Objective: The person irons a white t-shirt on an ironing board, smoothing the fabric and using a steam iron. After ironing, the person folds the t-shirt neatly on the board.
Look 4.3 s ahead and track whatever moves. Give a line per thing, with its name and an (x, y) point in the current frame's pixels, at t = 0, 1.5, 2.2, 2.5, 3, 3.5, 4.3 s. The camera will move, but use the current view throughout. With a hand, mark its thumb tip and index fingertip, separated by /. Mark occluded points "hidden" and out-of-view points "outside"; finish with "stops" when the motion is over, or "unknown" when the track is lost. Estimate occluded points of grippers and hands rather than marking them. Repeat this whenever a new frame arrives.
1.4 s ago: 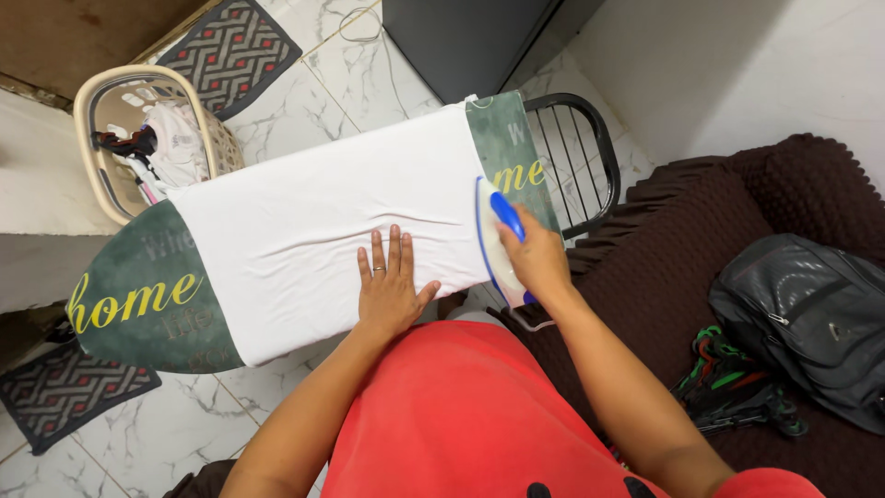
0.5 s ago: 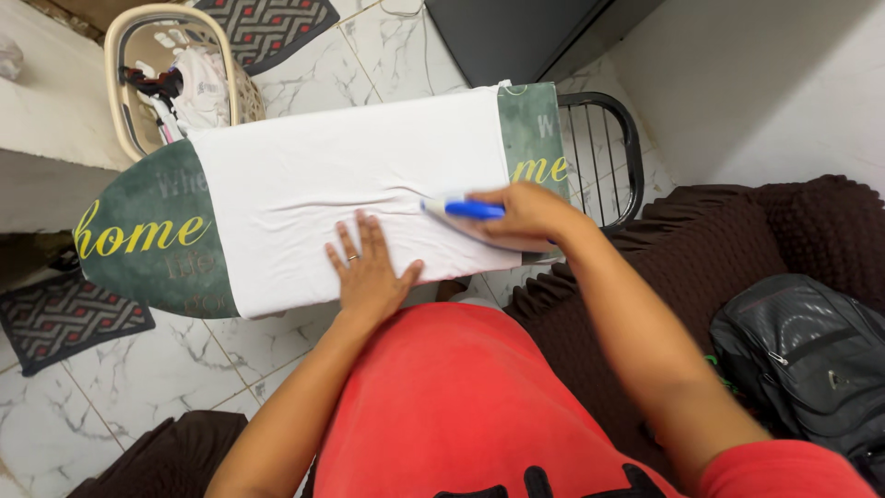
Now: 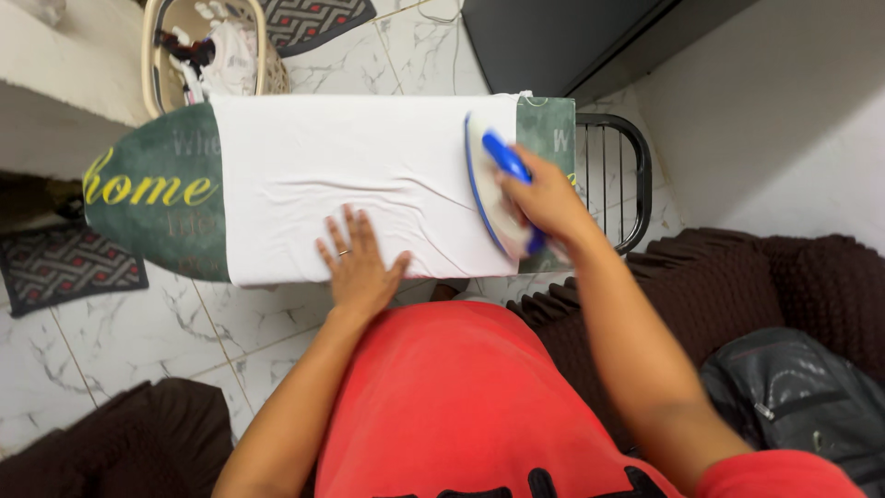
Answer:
blue and white steam iron: (502, 188) (490, 228) (434, 232) (457, 249) (445, 249) (418, 208) (392, 217)
white t-shirt: (366, 188) (366, 188) (323, 185) (336, 184) (324, 190) (330, 183) (330, 177)
left hand: (409, 253)/(357, 211) (439, 304)/(444, 277) (366, 258)/(377, 266) (365, 264)/(374, 272) (355, 273)/(363, 281) (343, 268)/(352, 277) (314, 257)/(326, 269)
right hand: (500, 180)/(493, 160) (489, 231)/(466, 197) (433, 232)/(404, 215) (451, 257)/(420, 233) (437, 241)/(416, 217) (391, 194)/(384, 174) (378, 218)/(368, 204)

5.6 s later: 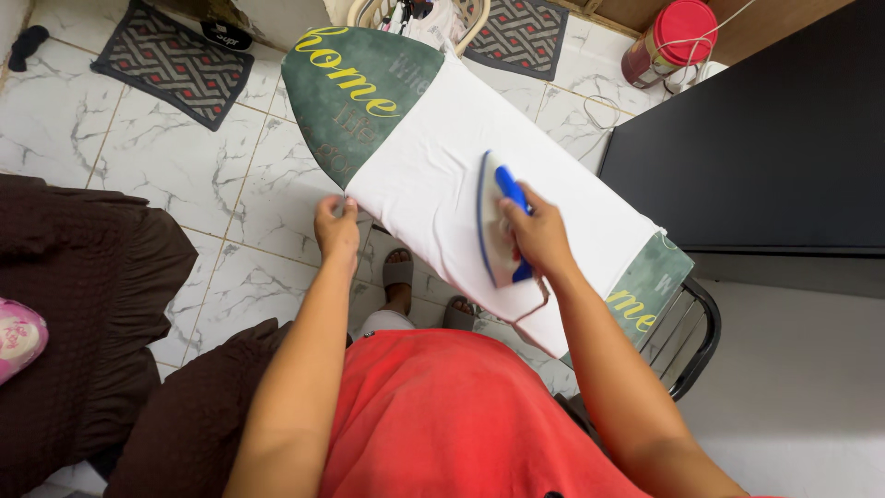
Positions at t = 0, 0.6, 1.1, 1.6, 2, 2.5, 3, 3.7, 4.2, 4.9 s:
blue and white steam iron: (505, 221) (470, 232) (470, 200) (466, 180) (464, 174) (442, 202) (444, 185) (418, 194) (512, 131) (581, 196)
white t-shirt: (484, 196) (495, 191) (498, 180) (514, 189) (514, 192) (503, 187) (510, 194) (501, 187) (491, 198) (501, 202)
left hand: (350, 197)/(339, 199) (350, 197)/(342, 209) (358, 208)/(358, 215) (335, 186)/(337, 189) (353, 198)/(352, 196) (338, 193)/(340, 191) (336, 183)/(339, 188) (337, 182)/(341, 186) (338, 180)/(340, 186) (346, 179)/(338, 178)
right hand: (499, 205)/(499, 187) (469, 217)/(465, 197) (467, 189)/(467, 168) (460, 159)/(459, 144) (459, 158)/(459, 142) (437, 189)/(436, 167) (442, 167)/(447, 148) (409, 189)/(402, 165) (512, 120)/(504, 104) (575, 188)/(576, 167)

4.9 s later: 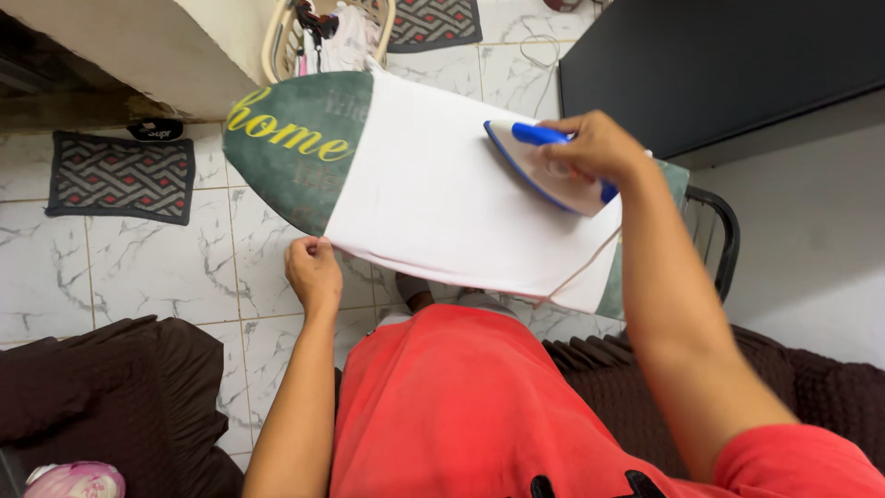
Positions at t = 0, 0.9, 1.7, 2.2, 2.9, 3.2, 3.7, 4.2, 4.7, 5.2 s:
blue and white steam iron: (550, 165) (547, 215) (608, 263) (629, 338) (477, 262) (406, 203) (433, 245) (387, 241) (498, 276) (553, 300)
left hand: (324, 240)/(317, 241) (416, 241)/(398, 211) (497, 265)/(490, 232) (527, 267)/(507, 221) (340, 245)/(321, 229) (320, 242)/(308, 237) (322, 239)/(316, 233) (320, 237)/(311, 237) (379, 231)/(374, 199) (413, 240)/(400, 197)
right hand: (542, 161)/(534, 138) (538, 206)/(530, 182) (607, 238)/(600, 231) (627, 336)/(635, 308) (473, 246)/(467, 224) (390, 195)/(390, 173) (416, 242)/(413, 211) (373, 245)/(375, 215) (491, 283)/(485, 249) (546, 290)/(553, 274)

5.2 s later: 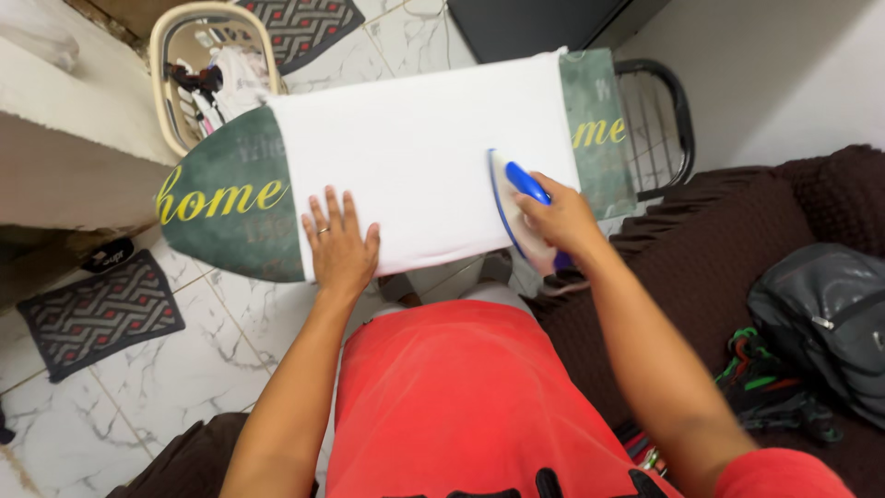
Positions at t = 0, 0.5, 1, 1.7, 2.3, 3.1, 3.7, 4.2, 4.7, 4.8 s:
blue and white steam iron: (527, 210) (599, 175) (686, 126) (676, 124) (661, 119) stops
white t-shirt: (426, 166) (426, 166) (426, 166) (426, 166) (440, 162) (436, 142) (430, 124) (444, 131) stops
left hand: (377, 225)/(344, 193) (542, 163)/(528, 126) (614, 140)/(601, 104) (577, 127)/(574, 99) (315, 148)/(284, 145) (290, 93)/(269, 88) (366, 175)/(362, 165) (475, 185)/(477, 175) (476, 197)/(481, 194) (475, 200)/(480, 196)
right hand: (516, 205)/(517, 187) (609, 152)/(618, 128) (703, 97)/(695, 82) (678, 96)/(703, 65) (552, 102)/(567, 94) (557, 56)/(571, 47) (551, 165)/(548, 145) (578, 174)/(572, 161) (592, 176)/(583, 167) (592, 174)/(583, 167)

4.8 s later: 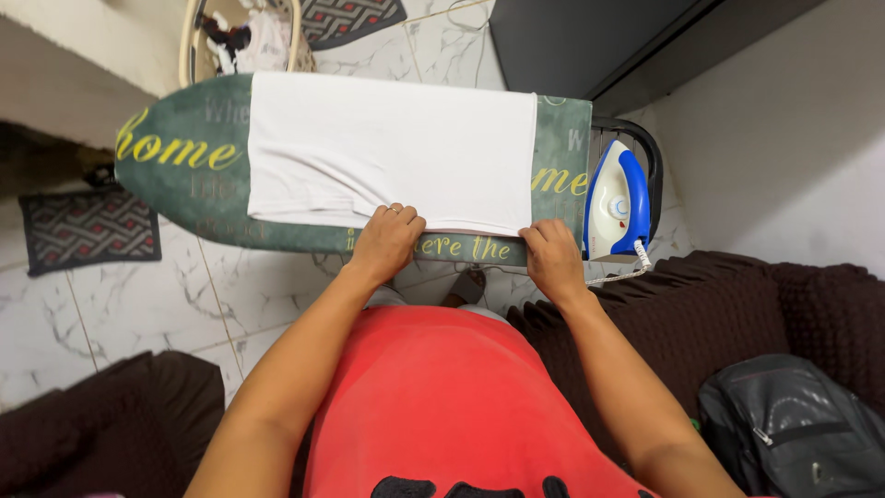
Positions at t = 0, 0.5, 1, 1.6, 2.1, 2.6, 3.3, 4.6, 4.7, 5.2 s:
white t-shirt: (393, 155) (376, 159) (370, 163) (378, 162) (374, 158) (382, 155) (386, 157) (385, 160) stops
left hand: (407, 235)/(412, 233) (328, 232)/(332, 220) (233, 226)/(238, 221) (228, 230)/(226, 225) (311, 228)/(294, 187) (320, 231)/(326, 220) (320, 223)/(311, 225) (402, 249)/(416, 238) (404, 252)/(417, 243) (475, 249)/(477, 245)
right hand: (530, 241)/(521, 231) (428, 241)/(425, 236) (341, 225)/(336, 221) (345, 248)/(331, 237) (453, 237)/(451, 221) (431, 242)/(418, 232) (425, 239)/(425, 238) (494, 250)/(488, 239) (501, 254)/(496, 242) (526, 254)/(526, 239)

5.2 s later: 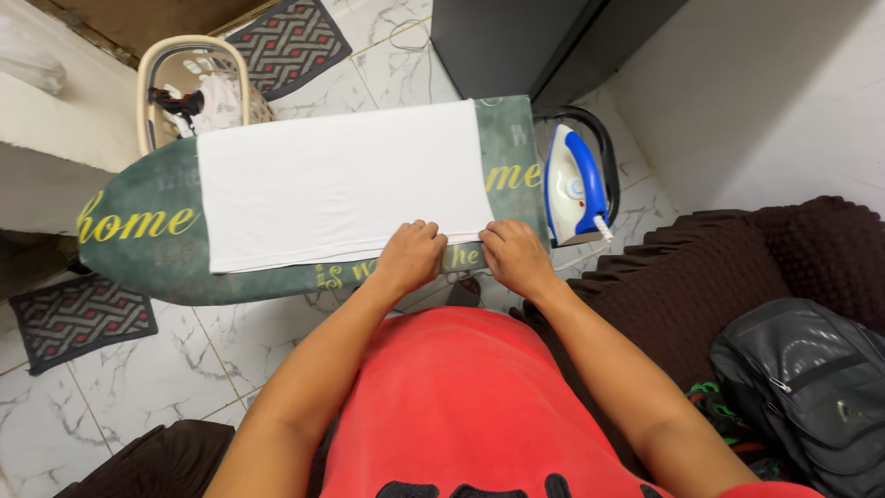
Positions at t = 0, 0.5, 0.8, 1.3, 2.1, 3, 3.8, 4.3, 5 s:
blue and white steam iron: (575, 185) (570, 183) (568, 183) (443, 126) (472, 167) (488, 219) (464, 189) (438, 139) (407, 172)
left hand: (436, 251)/(437, 247) (544, 189)/(554, 160) (502, 202)/(508, 173) (414, 226)/(386, 177) (414, 227)/(388, 179) (414, 226)/(387, 178) (411, 226)/(386, 178) (404, 227)/(376, 175) (343, 250)/(307, 195)
right hand: (485, 246)/(482, 232) (573, 184)/(582, 155) (581, 187)/(597, 148) (427, 99)/(442, 67) (464, 148)/(479, 122) (478, 201)/(494, 168) (453, 170)/(468, 141) (418, 105)/(434, 85) (386, 136)/(399, 125)

